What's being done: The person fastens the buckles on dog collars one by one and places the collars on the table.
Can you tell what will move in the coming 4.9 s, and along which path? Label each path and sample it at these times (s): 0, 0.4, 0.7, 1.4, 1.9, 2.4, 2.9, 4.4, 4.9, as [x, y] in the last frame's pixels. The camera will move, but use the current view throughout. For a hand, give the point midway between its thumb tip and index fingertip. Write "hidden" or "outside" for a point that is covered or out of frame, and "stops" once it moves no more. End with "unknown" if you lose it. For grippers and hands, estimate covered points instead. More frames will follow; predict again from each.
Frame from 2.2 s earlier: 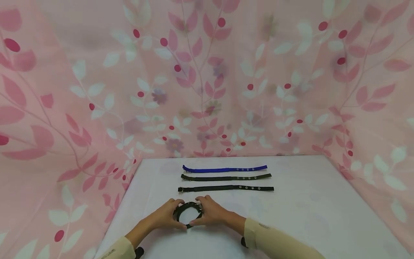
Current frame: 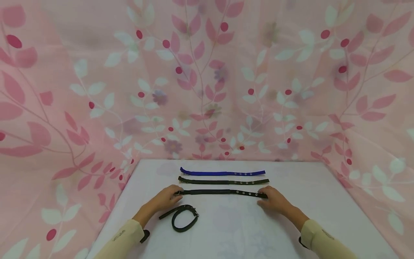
black dog collar: [221, 192] [220, 194] [219, 195] [218, 195] [219, 187] [218, 181] [221, 186] [221, 209] [221, 210]
left hand: [181, 194] [178, 197] [174, 195] [171, 195] [168, 180] [164, 171] [169, 169] [192, 182] [202, 184]
right hand: [257, 199] [255, 203] [255, 201] [254, 197] [255, 190] [257, 187] [265, 183] [238, 189] [228, 190]

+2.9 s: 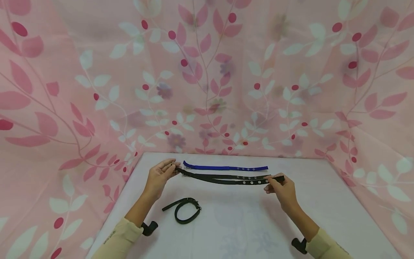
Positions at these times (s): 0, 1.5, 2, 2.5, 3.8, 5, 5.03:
black dog collar: [225, 181] [225, 204] [225, 205] [222, 202] [219, 203] [218, 191] [218, 191]
left hand: [173, 163] [196, 176] [206, 179] [212, 182] [217, 182] [205, 173] [206, 173]
right hand: [268, 180] [242, 185] [231, 186] [223, 187] [213, 186] stops

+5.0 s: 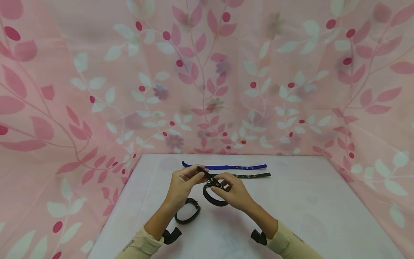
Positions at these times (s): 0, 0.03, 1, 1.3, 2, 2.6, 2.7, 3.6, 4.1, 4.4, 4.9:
black dog collar: [216, 191] [216, 191] [221, 193] [224, 192] [229, 189] [225, 192] [224, 193] [221, 198] [221, 201] [217, 202] [218, 205]
left hand: [203, 172] [203, 173] [180, 161] [181, 164] [191, 175] [218, 190] [217, 191] [215, 194] [215, 198] [215, 200] [216, 204]
right hand: [210, 185] [210, 185] [215, 192] [218, 189] [225, 186] [222, 182] [221, 184] [220, 178] [216, 183] [216, 188] [221, 176]

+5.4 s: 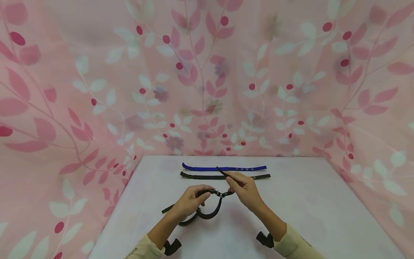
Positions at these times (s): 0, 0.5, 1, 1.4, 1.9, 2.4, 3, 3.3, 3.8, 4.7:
black dog collar: [212, 200] [210, 203] [207, 196] [207, 196] [207, 197] [209, 200] [210, 201] [209, 201] [210, 201] [223, 199]
left hand: [212, 192] [213, 194] [209, 187] [209, 188] [209, 187] [210, 187] [213, 186] [210, 186] [206, 184] [182, 173]
right hand: [224, 177] [222, 183] [219, 187] [216, 190] [216, 187] [217, 186] [215, 191] [215, 193] [214, 193] [219, 195]

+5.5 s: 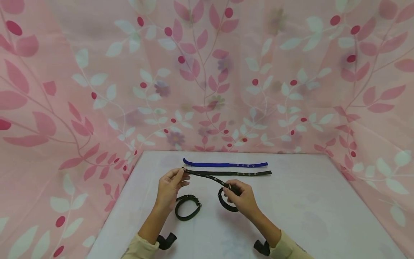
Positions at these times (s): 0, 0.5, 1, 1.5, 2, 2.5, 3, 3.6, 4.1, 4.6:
black dog collar: [226, 194] [228, 192] [226, 189] [228, 196] [222, 196] [215, 189] [212, 187] [214, 189] [216, 193] [222, 193]
left hand: [182, 171] [190, 173] [220, 187] [228, 192] [223, 190] [215, 183] [212, 180] [214, 182] [214, 180] [201, 174]
right hand: [222, 189] [225, 185] [226, 178] [231, 170] [235, 169] [233, 175] [227, 183] [224, 184] [220, 184] [221, 185]

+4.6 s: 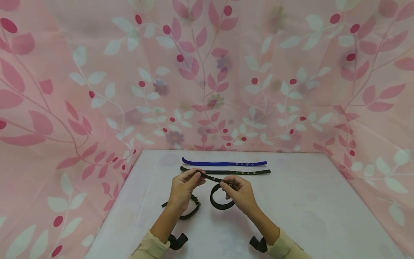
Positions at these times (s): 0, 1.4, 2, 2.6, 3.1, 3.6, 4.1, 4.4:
black dog collar: [221, 193] [221, 196] [220, 192] [220, 193] [223, 201] [223, 205] stops
left hand: [200, 174] [212, 195] [213, 189] [215, 195] [217, 204] [217, 207] [214, 200] [194, 176]
right hand: [220, 185] [222, 184] [224, 194] [224, 194] [226, 203] [226, 206] [228, 200] [237, 189]

